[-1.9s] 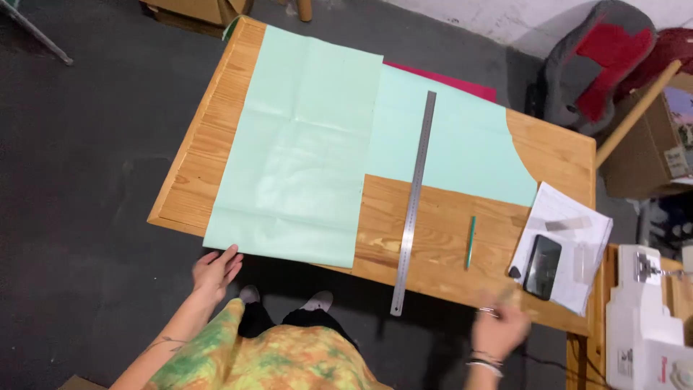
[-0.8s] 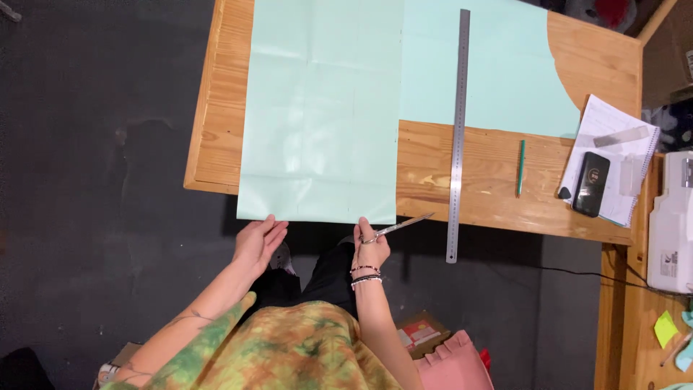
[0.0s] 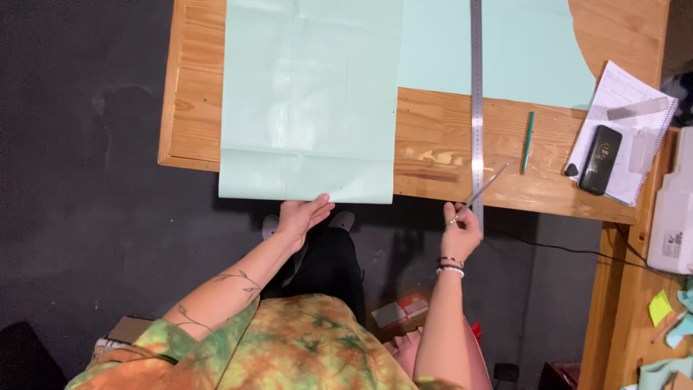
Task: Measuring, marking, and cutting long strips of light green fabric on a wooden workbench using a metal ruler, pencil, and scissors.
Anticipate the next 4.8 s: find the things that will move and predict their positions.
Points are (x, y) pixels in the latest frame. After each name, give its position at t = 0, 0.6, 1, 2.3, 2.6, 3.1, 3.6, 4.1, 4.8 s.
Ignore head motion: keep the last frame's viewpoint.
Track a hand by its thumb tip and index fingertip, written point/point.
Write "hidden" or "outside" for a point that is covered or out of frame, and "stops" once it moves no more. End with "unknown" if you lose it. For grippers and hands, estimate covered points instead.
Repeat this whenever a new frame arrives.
metal scissors: (476, 195) (342, 244) (341, 231) (342, 232) (342, 226) (342, 222) (344, 212) (345, 202) (344, 190)
folded light green fabric sheet: (310, 82) (308, 91) (310, 98) stops
right hand: (447, 205)/(453, 221) (325, 269)/(330, 275) (324, 253)/(330, 262) (321, 253)/(332, 268) (322, 247)/(334, 262) (322, 244)/(335, 260) (324, 234)/(335, 249) (325, 224)/(337, 241) (326, 212)/(337, 229)

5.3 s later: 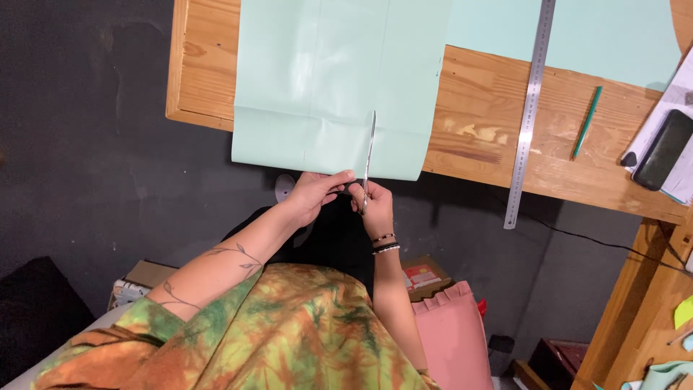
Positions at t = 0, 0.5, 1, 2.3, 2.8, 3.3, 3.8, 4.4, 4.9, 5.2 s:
metal scissors: (369, 161) (368, 162) (368, 162) (299, 221) (300, 211) stops
folded light green fabric sheet: (341, 56) (340, 59) (341, 60) (335, 59) (333, 67) stops
left hand: (354, 176)/(344, 174) (355, 176)/(345, 176) (355, 174)/(345, 176) (297, 162)/(295, 168) (296, 160)/(295, 167) stops
right hand: (348, 181)/(356, 203) (344, 182)/(357, 205) (344, 181)/(358, 205) (272, 250)/(285, 254) (272, 236)/(286, 249) (275, 231)/(284, 244) stops

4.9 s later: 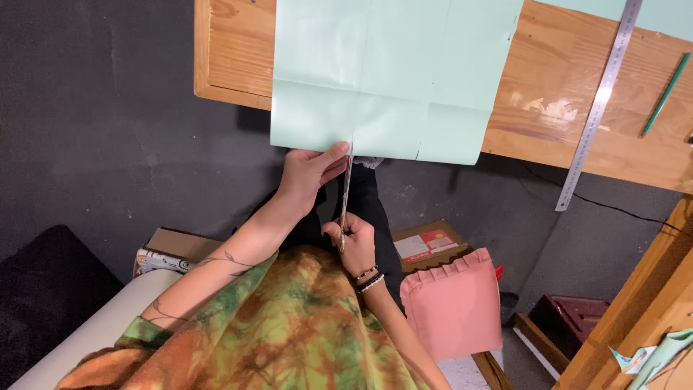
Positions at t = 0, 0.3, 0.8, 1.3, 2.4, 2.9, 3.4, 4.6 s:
metal scissors: (346, 197) (345, 197) (352, 208) (359, 196) (356, 178) (354, 169) (352, 171) (357, 148)
folded light green fabric sheet: (392, 41) (392, 42) (392, 38) (393, 34) (394, 18) (399, 11) (400, 9) outside
left hand: (349, 146)/(344, 148) (348, 146)/(343, 148) (337, 139)/(336, 154) (335, 133)/(323, 147) (318, 109)/(293, 80) (326, 131)/(312, 100) (323, 128)/(313, 99) (321, 134)/(316, 101)
right hand: (320, 222)/(331, 236) (319, 222)/(331, 235) (326, 239)/(335, 250) (342, 221)/(346, 240) (330, 205)/(339, 213) (332, 196)/(332, 208) (326, 194)/(334, 210) (330, 167)/(337, 196)

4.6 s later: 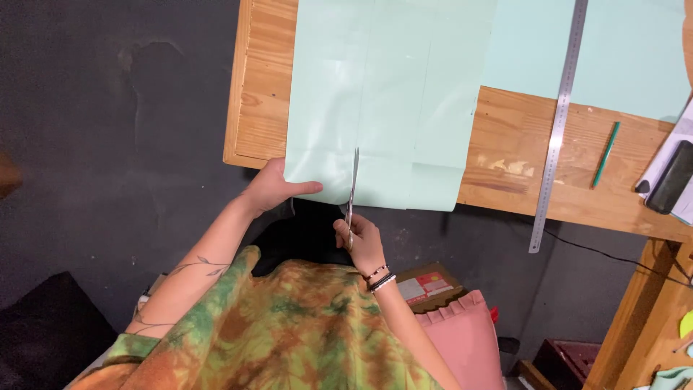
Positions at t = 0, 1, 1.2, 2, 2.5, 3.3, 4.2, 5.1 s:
metal scissors: (353, 198) (351, 197) (354, 187) (356, 173) (357, 161) (359, 147) (363, 123) (363, 112)
folded light green fabric sheet: (388, 78) (390, 74) (391, 74) (389, 72) (390, 70) (390, 67) (390, 59) (389, 59)
right hand: (330, 214)/(336, 239) (327, 217)/(340, 240) (332, 202)/(341, 228) (332, 192)/(343, 220) (334, 178)/(345, 206) (336, 164)/(349, 196) (339, 139)/(350, 169) (338, 130)/(351, 160)

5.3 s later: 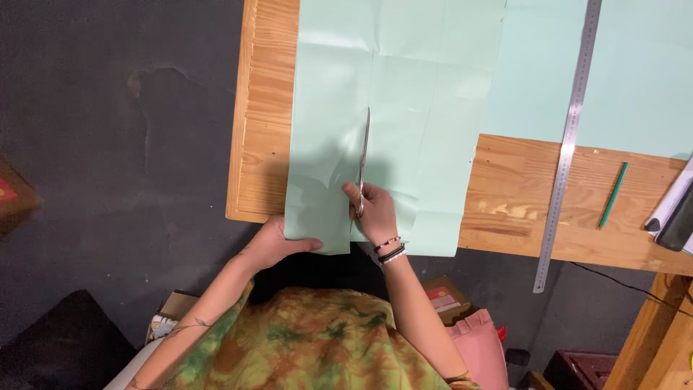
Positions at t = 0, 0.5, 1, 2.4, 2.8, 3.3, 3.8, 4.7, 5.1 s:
metal scissors: (364, 161) (366, 150) (365, 148) (363, 139) (369, 129) (370, 117) (369, 119) (370, 110) (371, 81)
folded light green fabric sheet: (388, 118) (389, 114) (394, 97) (394, 74) (396, 61) (395, 58) (393, 65) stops
left hand: (321, 244)/(320, 227) (320, 247)/(320, 228) (315, 213)/(319, 198) (310, 81)/(306, 91) (313, 71)/(308, 83) (312, 69)/(309, 84) (305, 80)/(304, 93) stops
right hand: (340, 180)/(351, 212) (344, 168)/(355, 200) (340, 165)/(351, 196) (339, 153)/(353, 181) (348, 148)/(358, 172) (347, 138)/(359, 166) (344, 137)/(358, 165) (350, 125)/(360, 155) (349, 101)/(359, 133)

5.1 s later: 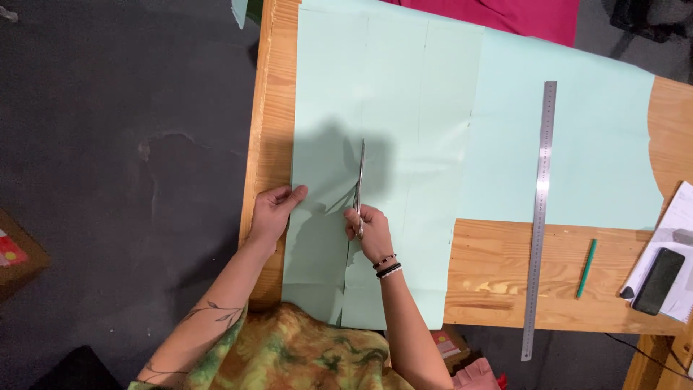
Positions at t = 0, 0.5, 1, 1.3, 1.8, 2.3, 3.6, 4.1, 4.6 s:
metal scissors: (360, 188) (360, 188) (359, 190) (359, 187) (363, 165) (362, 165) (363, 139) stops
left hand: (300, 188)/(299, 199) (302, 188)/(301, 196) (303, 187)/(302, 196) (303, 187)/(302, 195) (305, 188)/(302, 200) (305, 189)/(302, 199) (306, 185)/(303, 199) (320, 147)/(312, 147) (307, 106)/(281, 124)
right hand: (340, 207)/(350, 232) (338, 207)/(348, 231) (337, 208)/(351, 234) (340, 206)/(348, 232) (346, 182)/(353, 207) (342, 183)/(351, 207) (345, 156)/(352, 186) (347, 152)/(349, 177) (350, 157)/(358, 178)

